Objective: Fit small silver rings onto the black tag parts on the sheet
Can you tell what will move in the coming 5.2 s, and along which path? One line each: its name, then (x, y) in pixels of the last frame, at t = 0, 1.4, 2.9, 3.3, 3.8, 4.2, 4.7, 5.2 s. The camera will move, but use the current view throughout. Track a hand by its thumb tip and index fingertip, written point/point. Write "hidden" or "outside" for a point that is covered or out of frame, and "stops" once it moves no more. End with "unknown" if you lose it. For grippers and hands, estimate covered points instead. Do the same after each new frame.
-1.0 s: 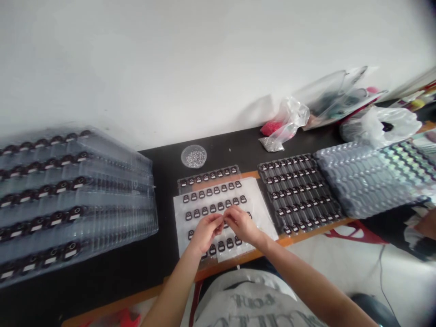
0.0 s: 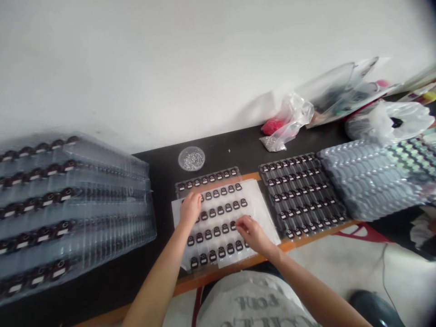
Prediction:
small silver ring: hidden hidden hidden (201, 174) (221, 230) (224, 237) (232, 242) (232, 244)
left hand: (200, 198)/(202, 199) (200, 199)/(202, 200) (194, 163)/(196, 163) (203, 174)/(201, 173) (223, 229)/(220, 228) (224, 239)/(219, 237) (235, 243)/(233, 243) (234, 247)/(234, 246)
right hand: (239, 227)/(237, 228) (244, 228)/(242, 228) (252, 231)/(250, 231) (245, 227)/(243, 227) (226, 232)/(223, 232) (227, 239)/(224, 242) (237, 241)/(234, 244) (236, 244)/(232, 248)

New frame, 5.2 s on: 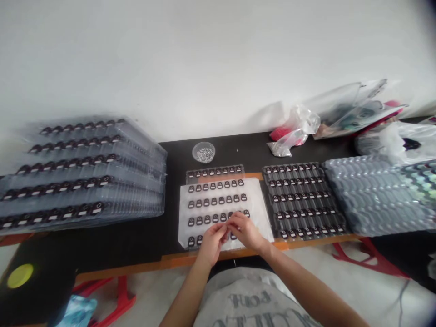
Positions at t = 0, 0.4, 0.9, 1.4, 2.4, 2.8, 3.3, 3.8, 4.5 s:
small silver ring: (227, 224) (216, 220) (208, 214) (204, 211) (199, 186) stops
left hand: (228, 226)/(228, 227) (217, 221)/(217, 223) (208, 216)/(208, 219) (204, 211)/(206, 215) (198, 188)/(199, 190) stops
right hand: (230, 225)/(226, 228) (220, 221)/(217, 223) (212, 215)/(208, 218) (208, 212)/(205, 213) (223, 220)/(220, 220) (224, 221)/(221, 221) (225, 223)/(222, 223) stops

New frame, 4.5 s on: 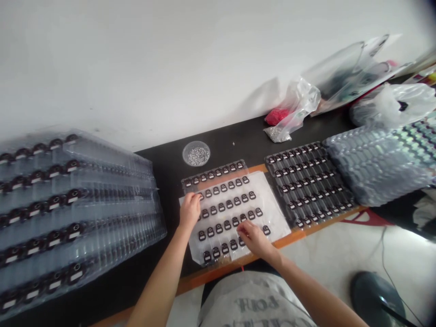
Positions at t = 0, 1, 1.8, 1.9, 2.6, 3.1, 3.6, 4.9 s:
left hand: (199, 200)/(202, 196) (201, 200)/(202, 197) (201, 200)/(203, 197) (201, 200)/(203, 197) (201, 200)/(203, 198) (201, 200)/(202, 196) (193, 190)/(196, 186) (195, 160)/(196, 162)

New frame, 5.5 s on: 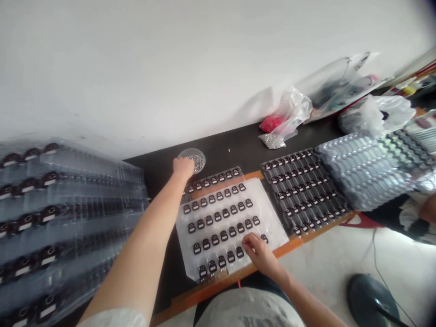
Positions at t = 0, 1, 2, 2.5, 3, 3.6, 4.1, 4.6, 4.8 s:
left hand: (190, 168)/(192, 169) (183, 212)/(186, 211) (186, 210)/(188, 204) (187, 209)/(188, 203) (186, 210)/(188, 204) (183, 217)/(189, 209) stops

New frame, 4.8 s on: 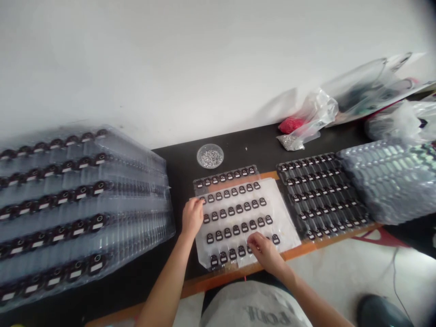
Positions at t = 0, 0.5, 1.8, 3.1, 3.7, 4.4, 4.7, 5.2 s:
small silver ring: hidden hidden hidden (239, 230) (247, 239) (245, 231) (261, 217) (264, 200)
left hand: (200, 207)/(205, 201) (202, 197)/(204, 191) (209, 164)/(210, 164) (240, 234)/(240, 230) (250, 245)/(248, 241) (247, 235)/(245, 233) stops
right hand: (253, 244)/(250, 246) (253, 245)/(250, 246) (265, 249)/(262, 251) (242, 233)/(236, 233) (251, 240)/(246, 243) (249, 234)/(246, 236) (263, 217)/(261, 217) (267, 201)/(265, 201)

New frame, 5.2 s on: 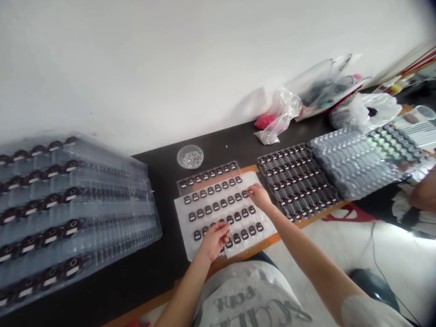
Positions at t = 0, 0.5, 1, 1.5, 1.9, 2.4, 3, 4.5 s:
right hand: (249, 193)/(247, 194) (248, 192)/(247, 194) (248, 193)/(248, 194) (248, 193)/(247, 194) (248, 193)/(247, 194) (247, 193)/(247, 194) (248, 193)/(247, 194) (230, 224)/(225, 226)

